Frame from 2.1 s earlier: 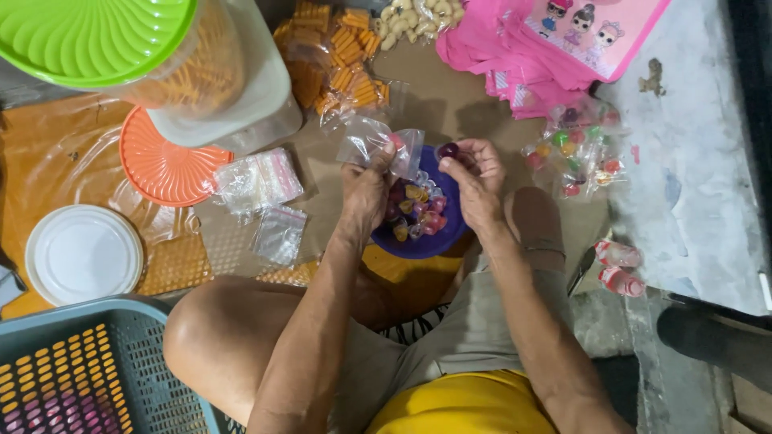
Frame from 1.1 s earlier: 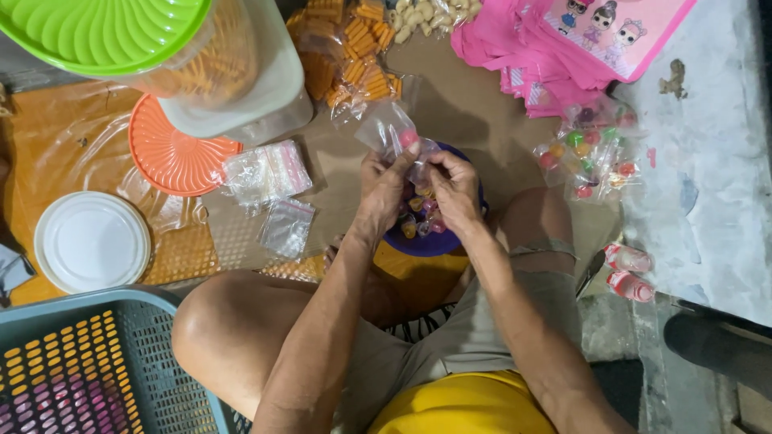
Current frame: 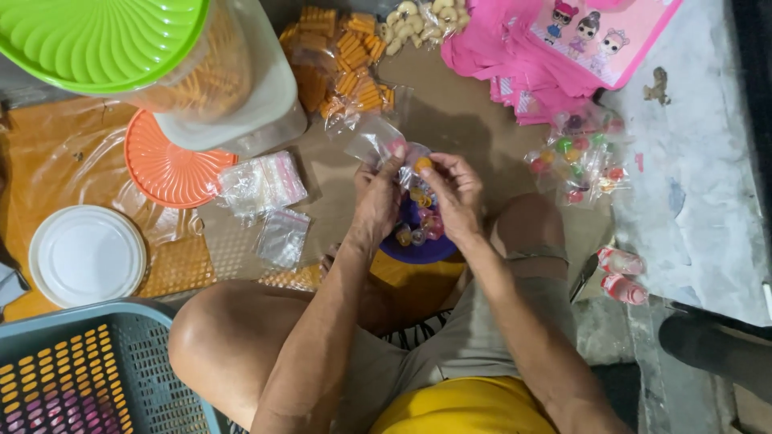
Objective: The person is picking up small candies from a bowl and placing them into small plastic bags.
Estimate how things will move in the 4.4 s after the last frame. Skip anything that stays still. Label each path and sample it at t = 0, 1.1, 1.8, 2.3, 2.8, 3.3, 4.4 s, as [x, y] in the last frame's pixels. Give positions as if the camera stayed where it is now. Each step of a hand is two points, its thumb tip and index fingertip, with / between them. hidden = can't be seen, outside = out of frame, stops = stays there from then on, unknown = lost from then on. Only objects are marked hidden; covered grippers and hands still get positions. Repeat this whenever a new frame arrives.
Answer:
clear zip bag with pink candy: [379, 142] [392, 146] [400, 155] [418, 165] [442, 198] [447, 191] [449, 197]
dark purple jelly candy: hidden hidden hidden [421, 180] [439, 190] [456, 200] [453, 205]
orange jelly candy: [422, 165] hidden [411, 159] [429, 165] [449, 203] [442, 196] [442, 204]
left hand: [406, 141]/[400, 138] [425, 155]/[408, 147] [421, 159]/[409, 150] [429, 159]/[419, 158] [460, 181]/[457, 170] [448, 171]/[448, 176] [443, 176]/[444, 179]
right hand: [420, 168]/[429, 155] [429, 168]/[428, 159] [437, 157]/[436, 157] [454, 151]/[473, 140] [466, 165]/[490, 141] [473, 169]/[495, 159] [472, 178]/[492, 173]

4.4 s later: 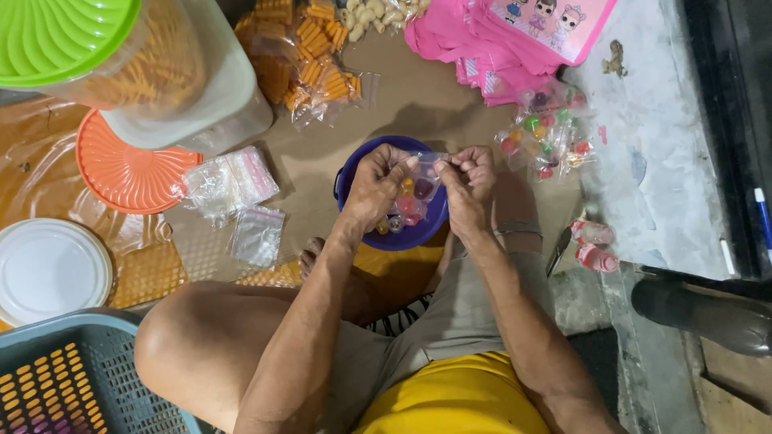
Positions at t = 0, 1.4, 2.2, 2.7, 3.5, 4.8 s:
clear zip bag with pink candy: [419, 181] [421, 190] [433, 193] [445, 188] [532, 145] [513, 149]
dark purple jelly candy: [423, 188] [424, 200] [442, 204] hidden hidden hidden
orange jelly candy: [407, 184] hidden [426, 198] [435, 192] hidden hidden
left hand: [411, 160]/[412, 163] [418, 184]/[420, 181] [410, 188]/[412, 185] [449, 202]/[432, 168] [467, 197]/[441, 157] [258, 240]/[256, 242]
right hand: [440, 160]/[459, 154] [438, 172]/[463, 167] [458, 176]/[484, 177] [478, 169]/[490, 169] [549, 153]/[556, 160] [519, 179]/[520, 182]

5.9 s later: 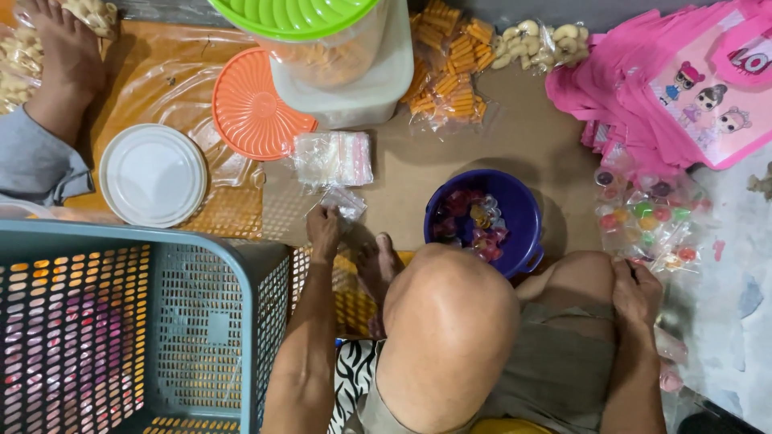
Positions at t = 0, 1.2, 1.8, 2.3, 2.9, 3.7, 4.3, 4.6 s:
small clear zip bag: [343, 203] [612, 170] [518, 198] [484, 172] [495, 169] [488, 156] [492, 158] [506, 159]
white jelly candy: hidden hidden hidden [490, 200] [514, 193] [504, 164] [509, 170] [520, 159]
orange jelly candy: hidden hidden hidden hidden hidden hidden [539, 180] [520, 179]
left hand: [331, 209]/[339, 218] [627, 246]/[606, 222] [559, 202]/[541, 195] [502, 159]/[484, 165] [521, 172]/[502, 173] [501, 158]/[486, 152] [506, 159]/[492, 157] [515, 163]/[502, 156]
right hand: [618, 259]/[615, 263] [674, 201]/[663, 181] [572, 194]/[582, 188] [497, 216]/[496, 210] [523, 202]/[517, 206] [466, 220]/[478, 211] [551, 187]/[560, 189] [512, 195]/[521, 187]

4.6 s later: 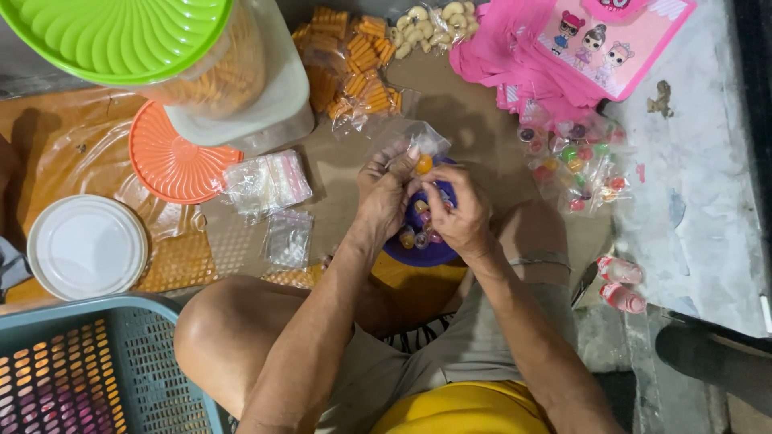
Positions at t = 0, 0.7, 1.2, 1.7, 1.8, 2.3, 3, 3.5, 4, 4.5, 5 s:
small clear zip bag: [410, 147] [431, 149] [403, 142] [401, 145] [400, 142] [394, 144] [396, 144] [395, 146] [395, 144] [402, 146] [405, 144]
white jelly candy: [425, 143] [442, 139] [412, 131] [410, 134] [407, 133] [401, 134] [402, 134] [402, 136] [402, 135] [411, 138] [416, 138]
orange jelly candy: [423, 163] [430, 156] [416, 155] [403, 154] [402, 151] [397, 153] [397, 154] [398, 154] [398, 154] stops
pink jelly candy: hidden hidden hidden hidden hidden hidden hidden hidden hidden [452, 153] [430, 161]
left hand: [417, 149]/[408, 145] [448, 161]/[427, 141] [414, 146]/[399, 132] [402, 134]/[398, 132] [390, 123]/[394, 128] [377, 123]/[391, 130] [376, 121]/[392, 130] [377, 120]/[394, 129] [378, 119]/[391, 126] [395, 127]/[401, 135] [431, 147]/[413, 140]
right hand: [422, 180]/[425, 170] [449, 157]/[453, 150] [445, 154]/[439, 141] [409, 217]/[410, 202] [403, 218]/[414, 196] [423, 200]/[425, 185] [430, 205]/[433, 190] [432, 206]/[430, 202] [415, 222]/[415, 214] [443, 161]/[456, 135] [428, 162]/[435, 150]

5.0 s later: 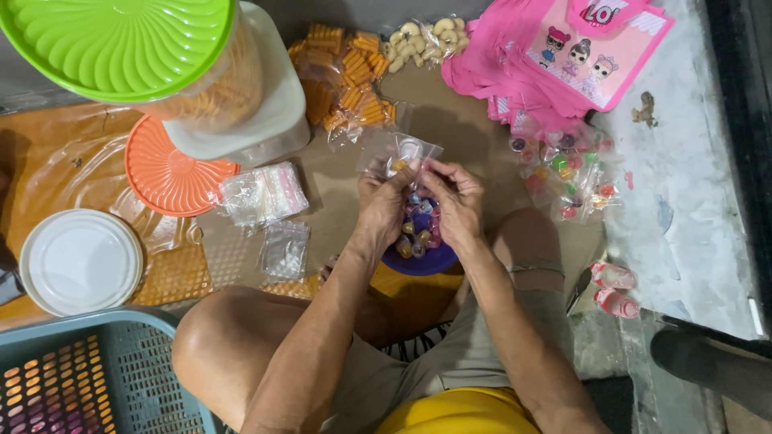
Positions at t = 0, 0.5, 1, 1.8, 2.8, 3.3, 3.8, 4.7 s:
small clear zip bag: [399, 156] [394, 155] [398, 159] [422, 164] [447, 193] [451, 196] [458, 203] [465, 220]
orange jelly candy: [398, 165] [388, 165] [389, 168] hidden [451, 207] [457, 212] [463, 217] [469, 231]
pink jelly candy: [423, 172] [407, 164] [408, 170] [433, 172] [456, 192] [459, 196] [465, 202] [471, 219]
left hand: [424, 159]/[407, 152] [430, 163]/[414, 156] [432, 169]/[421, 165] [433, 157]/[418, 154] [449, 175]/[449, 178] [457, 173]/[453, 187] [461, 180]/[456, 194] [471, 196]/[468, 197]
right hand: [421, 173]/[429, 161] [420, 166]/[416, 162] [427, 167]/[419, 157] [433, 169]/[432, 160] [476, 173]/[492, 165] [484, 174]/[500, 170] [486, 177]/[505, 171] [476, 188]/[496, 181]

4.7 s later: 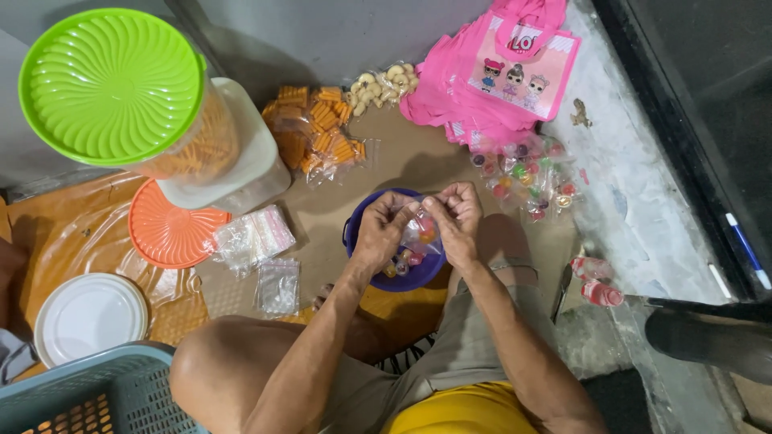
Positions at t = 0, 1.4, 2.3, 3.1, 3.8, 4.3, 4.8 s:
pink jelly candy: [426, 224] [420, 223] [419, 229] [426, 229] [429, 228] [431, 223] [475, 203]
left hand: [419, 204]/[419, 206] [409, 203]/[401, 195] [414, 212]/[403, 195] [412, 216]/[397, 191] [406, 219]/[396, 205] [410, 204]/[404, 191] [393, 192]/[398, 208]
right hand: [427, 197]/[444, 190] [426, 202]/[444, 192] [422, 207]/[438, 197] [433, 207]/[452, 199] [441, 205]/[462, 202] [450, 197]/[467, 196] [408, 221]/[417, 203]

